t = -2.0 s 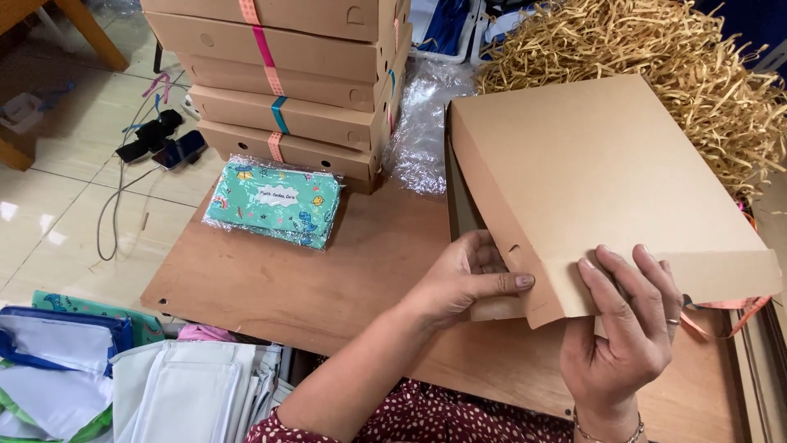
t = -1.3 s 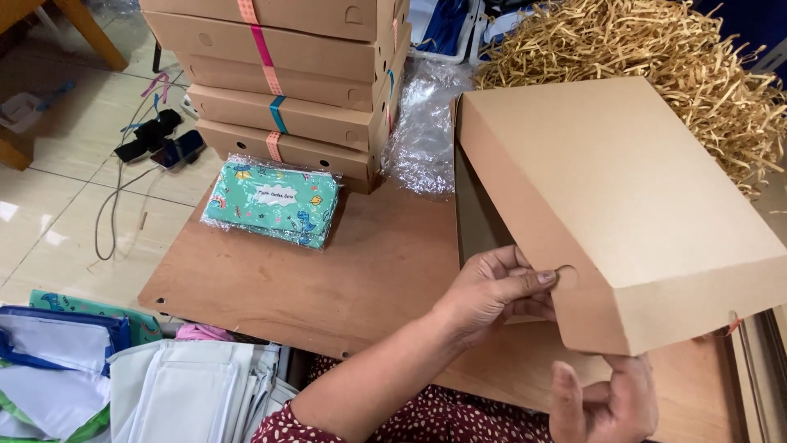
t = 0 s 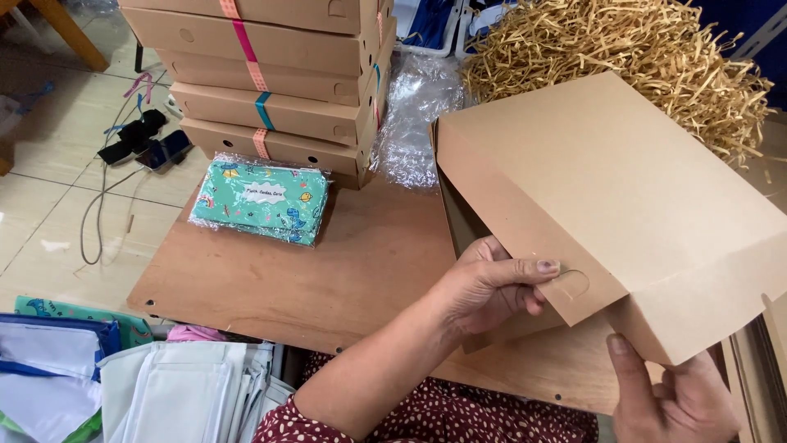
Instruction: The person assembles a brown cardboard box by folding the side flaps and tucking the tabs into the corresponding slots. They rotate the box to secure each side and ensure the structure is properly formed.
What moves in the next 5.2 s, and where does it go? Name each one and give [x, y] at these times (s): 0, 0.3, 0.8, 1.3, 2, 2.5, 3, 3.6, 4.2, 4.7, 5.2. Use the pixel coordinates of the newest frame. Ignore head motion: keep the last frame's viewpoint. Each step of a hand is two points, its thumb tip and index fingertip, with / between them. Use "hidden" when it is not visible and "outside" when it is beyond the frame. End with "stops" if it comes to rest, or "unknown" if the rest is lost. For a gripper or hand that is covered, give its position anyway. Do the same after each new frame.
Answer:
brown cardboard box with hinged lid and tabs: [596, 209] [596, 205] [598, 204] [597, 210] [561, 194] [554, 190] [534, 184] [540, 193] [536, 189] [541, 193] [542, 194]
left hand: [553, 274]/[558, 277] [571, 292]/[565, 284] [572, 275]/[573, 262] [585, 316]/[584, 252] [552, 266]/[553, 252] [544, 271]/[548, 248] [541, 264]/[543, 264] [545, 283]/[534, 269] [544, 284]/[543, 270] [536, 283]/[529, 267] [531, 278]/[531, 268]
right hand: [618, 332]/[643, 316] [558, 296]/[577, 291] [544, 341]/[550, 342] [607, 283]/[606, 270] [583, 266]/[577, 267] [538, 270]/[560, 275] [552, 243]/[577, 263] [558, 270]/[561, 264] [551, 256]/[560, 251] [546, 266]/[549, 262] [552, 272]/[549, 265]

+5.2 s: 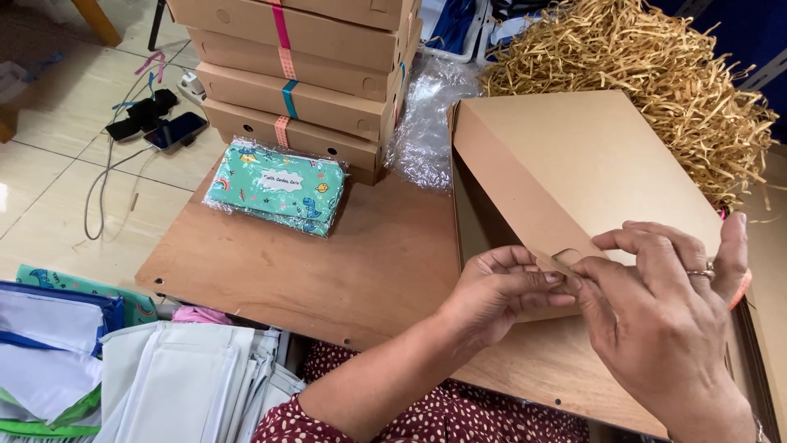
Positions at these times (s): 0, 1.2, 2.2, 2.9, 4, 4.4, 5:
brown cardboard box with hinged lid and tabs: [575, 199] [581, 200] [600, 204] [598, 203] [594, 204] [591, 202] [568, 201]
left hand: [557, 281]/[557, 272] [552, 270]/[548, 258] [547, 279]/[537, 255] [542, 276]/[532, 258] [521, 265]/[519, 253] [510, 271]/[505, 255] [498, 285]/[498, 246]
right hand: [580, 276]/[577, 269] [581, 301]/[560, 284] [576, 281]/[560, 253] [542, 300]/[539, 282] [555, 300]/[563, 279] [600, 305]/[597, 311] [569, 296]/[566, 306]

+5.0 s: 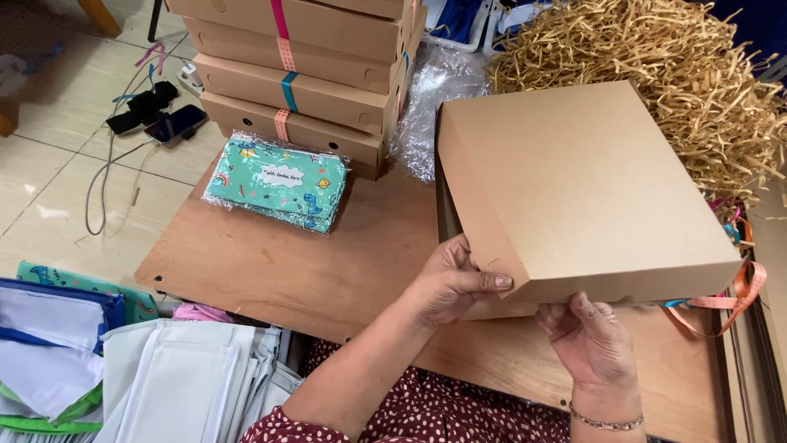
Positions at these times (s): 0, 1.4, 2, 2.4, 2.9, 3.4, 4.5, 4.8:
brown cardboard box with hinged lid and tabs: [578, 199] [497, 198] [500, 203] [510, 213] [514, 217] [516, 219] [512, 220] [509, 217]
left hand: [504, 287]/[504, 246] [410, 193]/[410, 190] [488, 250]/[492, 253] [565, 274]/[555, 253] [584, 284]/[573, 259] [589, 293]/[573, 278] [600, 246]/[588, 256] [594, 245]/[587, 256]
right hand: [578, 297]/[574, 308] [550, 334]/[564, 300] [528, 315]/[541, 300] [536, 328]/[530, 299] [585, 320]/[596, 231] [626, 250]/[619, 247] stops

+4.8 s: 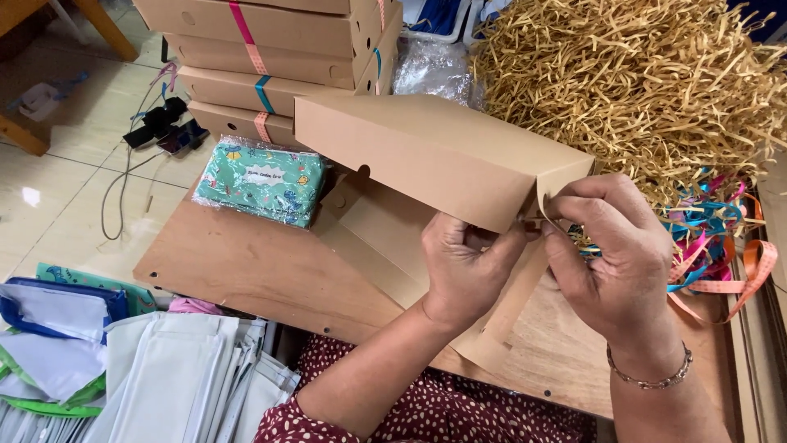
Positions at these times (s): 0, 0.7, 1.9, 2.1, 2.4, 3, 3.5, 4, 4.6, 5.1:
left hand: [529, 219]/[521, 230] [535, 228]/[515, 244] [535, 236]/[523, 246] [533, 234]/[527, 234] [537, 236]/[532, 227] [528, 235]/[519, 234] [524, 261]/[501, 292] [519, 263]/[518, 268] [522, 262]/[524, 246] [526, 275]/[514, 258]
right hand: [553, 220]/[549, 212] [549, 211]/[558, 207] [556, 229]/[556, 217] [550, 233]/[545, 232] [544, 228]/[543, 232] [543, 234]/[549, 227] [546, 247]/[544, 248] [535, 254]/[534, 253] [547, 269]/[529, 270] [525, 259]/[522, 256]

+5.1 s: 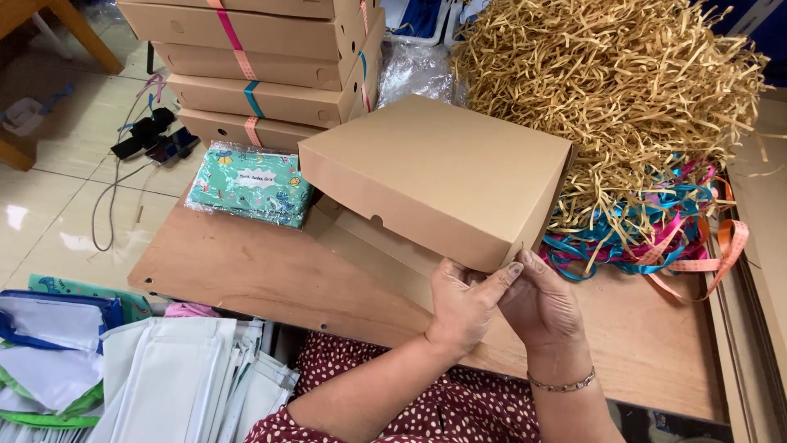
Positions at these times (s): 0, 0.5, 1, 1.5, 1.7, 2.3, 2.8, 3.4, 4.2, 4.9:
brown cardboard box with hinged lid and tabs: [437, 197] [439, 199] [435, 199] [435, 199] [432, 199] [439, 200] [431, 203] [443, 208] [437, 181] [439, 184]
left hand: [516, 261]/[504, 245] [518, 260]/[509, 246] [527, 263]/[519, 249] [517, 256]/[518, 239] [526, 259]/[514, 237] [508, 277]/[519, 267] [483, 263]/[467, 303] [544, 352]/[497, 335] [489, 258]/[468, 265] [492, 243]/[474, 255]
right hand: [514, 245]/[511, 242] [522, 246]/[508, 230] [525, 246]/[509, 229] [521, 242]/[508, 227] [510, 247]/[494, 232] [517, 255]/[515, 257] [545, 278]/[554, 272] [531, 285]/[533, 266] [525, 247]/[525, 232] [510, 248]/[510, 243]

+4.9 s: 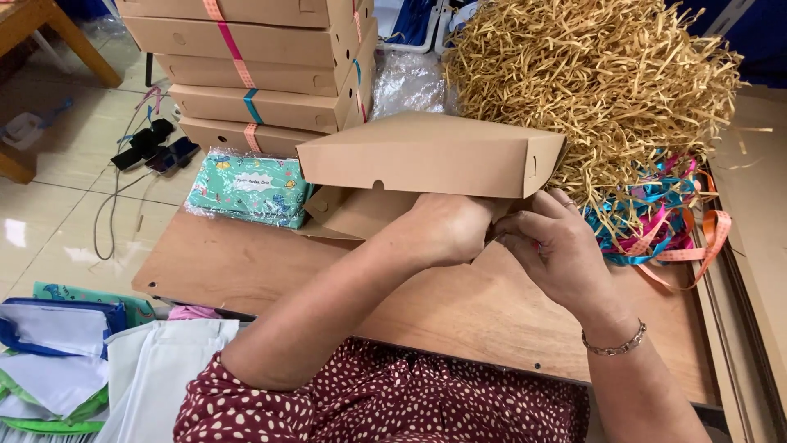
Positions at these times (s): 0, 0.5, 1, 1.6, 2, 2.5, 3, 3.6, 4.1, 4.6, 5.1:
left hand: [482, 233]/[466, 246] [459, 233]/[445, 228] [487, 241]/[480, 247] [481, 232]/[468, 245] [480, 243]/[471, 250] [487, 239]/[482, 246] [487, 243]/[481, 252] [482, 244]/[475, 256] [481, 263]/[473, 256] [480, 266]/[474, 261] [462, 267]/[459, 263]
right hand: [499, 236]/[499, 232] [495, 240]/[491, 241] [484, 250]/[484, 252] [486, 256]/[480, 260] [479, 252]/[478, 259] [479, 251]/[475, 258] [479, 249]/[483, 257] [476, 249]/[477, 264] [479, 266]/[472, 248] [496, 254]/[489, 262] [495, 239]/[492, 238]

